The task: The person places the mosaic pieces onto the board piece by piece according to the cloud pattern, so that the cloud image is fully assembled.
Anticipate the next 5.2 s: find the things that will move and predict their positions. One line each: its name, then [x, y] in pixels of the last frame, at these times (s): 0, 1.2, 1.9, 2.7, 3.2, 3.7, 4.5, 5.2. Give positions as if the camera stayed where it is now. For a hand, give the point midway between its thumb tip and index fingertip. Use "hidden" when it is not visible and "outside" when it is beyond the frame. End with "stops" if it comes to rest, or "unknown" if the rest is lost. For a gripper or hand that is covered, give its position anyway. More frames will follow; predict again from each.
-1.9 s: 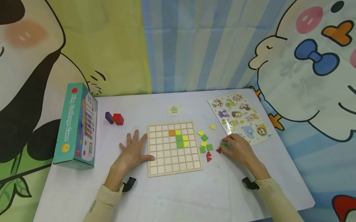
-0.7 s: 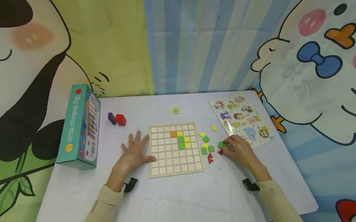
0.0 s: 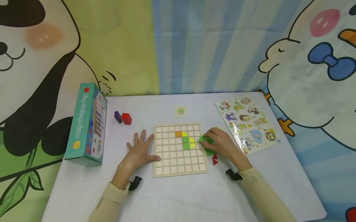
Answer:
green square tile: [202, 139] [179, 140] stops
green square tile: hidden hidden hidden hidden [216, 150] [216, 150] [197, 142] [181, 145]
right hand: [202, 141] [178, 141] [186, 140] [214, 146] [218, 152] [218, 152] [199, 145] [181, 146]

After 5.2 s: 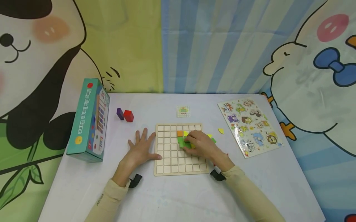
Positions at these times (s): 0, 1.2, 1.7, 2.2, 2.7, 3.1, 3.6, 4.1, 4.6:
yellow quarter-circle tile: [210, 136] [210, 136] [210, 136] [210, 136] [210, 136] [208, 136] [208, 136] [207, 135] [193, 131]
right hand: [183, 146] [191, 145] [209, 144] [212, 143] [211, 142] [208, 139] [208, 138] [208, 137] [193, 133]

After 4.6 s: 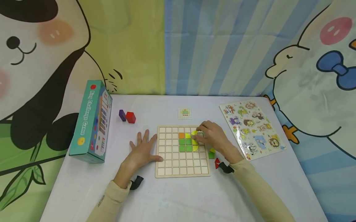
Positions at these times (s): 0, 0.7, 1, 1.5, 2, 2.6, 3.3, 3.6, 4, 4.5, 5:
yellow quarter-circle tile: [194, 133] [177, 135] stops
green square tile: hidden hidden hidden hidden hidden hidden [215, 143] [215, 145] [215, 144] [212, 139] [187, 135]
right hand: [195, 135] [177, 136] [176, 136] [175, 137] [186, 135] [207, 137] [215, 145] [216, 147] [216, 146] [212, 141] [188, 136]

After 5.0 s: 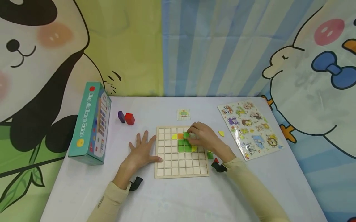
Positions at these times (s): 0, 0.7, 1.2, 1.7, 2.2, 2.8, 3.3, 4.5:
green square tile: [186, 135] [175, 141] stops
right hand: [186, 137] [175, 142] [174, 143] [177, 142] [193, 139] [209, 148] [210, 158] [212, 155]

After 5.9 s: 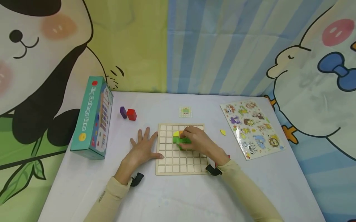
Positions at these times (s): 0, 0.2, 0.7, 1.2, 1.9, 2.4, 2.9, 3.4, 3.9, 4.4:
right hand: [179, 143] [176, 145] [175, 148] [175, 148] [182, 144] [205, 137] [220, 137] [224, 134] stops

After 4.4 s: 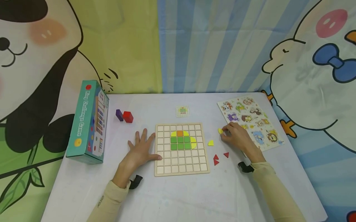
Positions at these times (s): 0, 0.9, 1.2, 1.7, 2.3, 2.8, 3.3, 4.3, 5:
yellow quarter-circle tile: [220, 131] [211, 131] [199, 130] [182, 135] [170, 138] [168, 141] stops
right hand: [222, 133] [212, 133] [201, 132] [183, 137] [171, 140] [168, 143] [166, 142] [187, 135] [211, 143]

